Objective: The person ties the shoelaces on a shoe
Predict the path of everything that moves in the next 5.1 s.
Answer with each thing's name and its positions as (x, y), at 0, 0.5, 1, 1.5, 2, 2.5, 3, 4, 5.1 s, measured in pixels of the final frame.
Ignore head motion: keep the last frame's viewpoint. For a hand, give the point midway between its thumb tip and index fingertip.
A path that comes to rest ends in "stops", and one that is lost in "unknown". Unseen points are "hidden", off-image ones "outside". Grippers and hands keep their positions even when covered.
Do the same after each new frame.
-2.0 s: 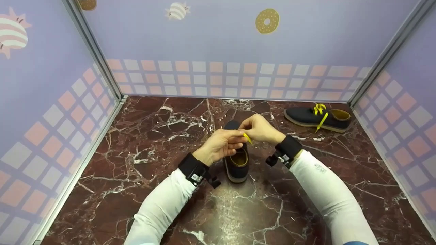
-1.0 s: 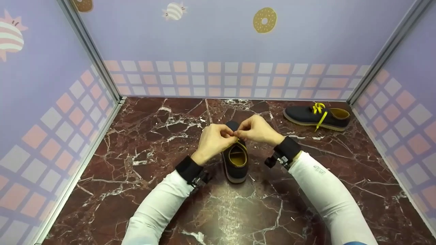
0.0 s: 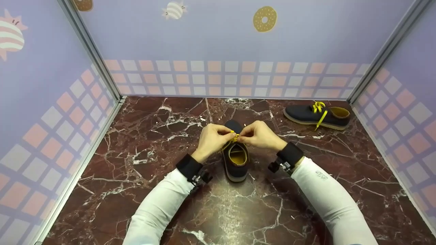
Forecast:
left hand: (232, 130) (233, 131) (234, 132) (232, 132) (232, 135) (231, 135) (231, 135) (232, 136) (224, 140)
right hand: (235, 138) (236, 136) (233, 135) (234, 136) (235, 136) (233, 137) (232, 135) (235, 134) (245, 139)

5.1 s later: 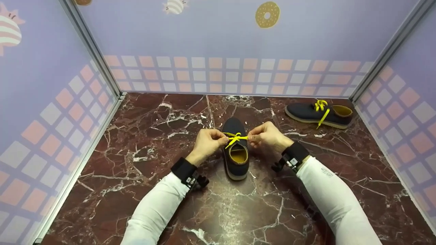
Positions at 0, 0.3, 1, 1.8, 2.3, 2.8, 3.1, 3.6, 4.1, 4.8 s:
dark shoe with yellow laces: (236, 148) (236, 149) (235, 148) (226, 138) (219, 128) (218, 126) stops
left hand: (225, 138) (225, 135) (221, 129) (215, 118) (209, 108) (206, 106) (212, 102) (241, 121) (253, 145) (255, 149)
right hand: (245, 137) (245, 138) (240, 129) (230, 119) (221, 111) (223, 108) (233, 106) (265, 95) (297, 98) (324, 108)

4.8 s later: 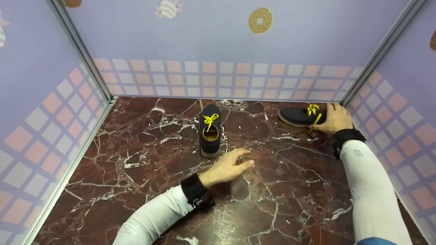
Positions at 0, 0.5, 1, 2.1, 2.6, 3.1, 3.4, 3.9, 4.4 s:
dark shoe with yellow laces: (311, 118) (311, 117) (312, 120) (299, 122) (279, 130) (267, 137) (260, 144) (252, 148) (248, 153)
left hand: (250, 154) (249, 155) (249, 152) (248, 152) (249, 149) (250, 144) (251, 143) (248, 139) (243, 140)
right hand: (316, 112) (315, 115) (319, 119) (304, 121) (286, 128) (275, 135) (268, 142) (256, 153) (246, 159)

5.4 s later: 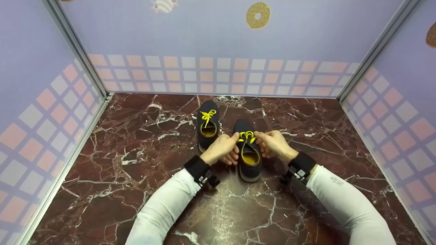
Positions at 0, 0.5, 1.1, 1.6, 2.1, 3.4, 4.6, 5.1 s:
left hand: (236, 141) (237, 141) (239, 124) (239, 117) (239, 118) (251, 128) (249, 124) (248, 124)
right hand: (253, 136) (251, 137) (260, 125) (262, 118) (263, 118) (246, 117) (251, 135) (245, 128)

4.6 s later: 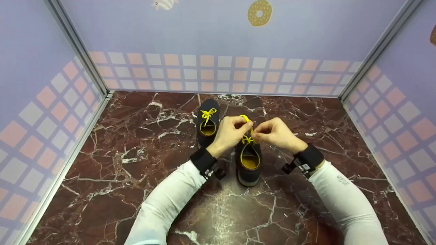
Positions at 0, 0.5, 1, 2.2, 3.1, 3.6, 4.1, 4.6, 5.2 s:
left hand: (249, 123) (248, 123) (250, 123) (238, 128) (226, 137) (221, 143) (236, 140) (241, 146) (237, 148)
right hand: (251, 134) (245, 127) (247, 127) (260, 121) (273, 134) (274, 143) (262, 140) (254, 143) (256, 144)

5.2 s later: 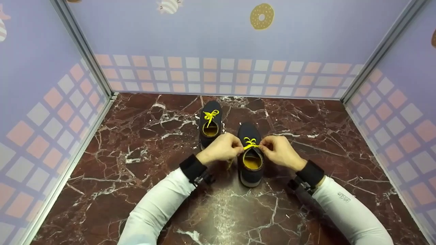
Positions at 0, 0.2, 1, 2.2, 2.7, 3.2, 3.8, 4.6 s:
left hand: (239, 149) (241, 149) (249, 139) (250, 137) (252, 139) (251, 139) (251, 137) (247, 135)
right hand: (258, 145) (258, 145) (257, 145) (257, 139) (254, 134) (240, 130) (246, 129) (251, 137)

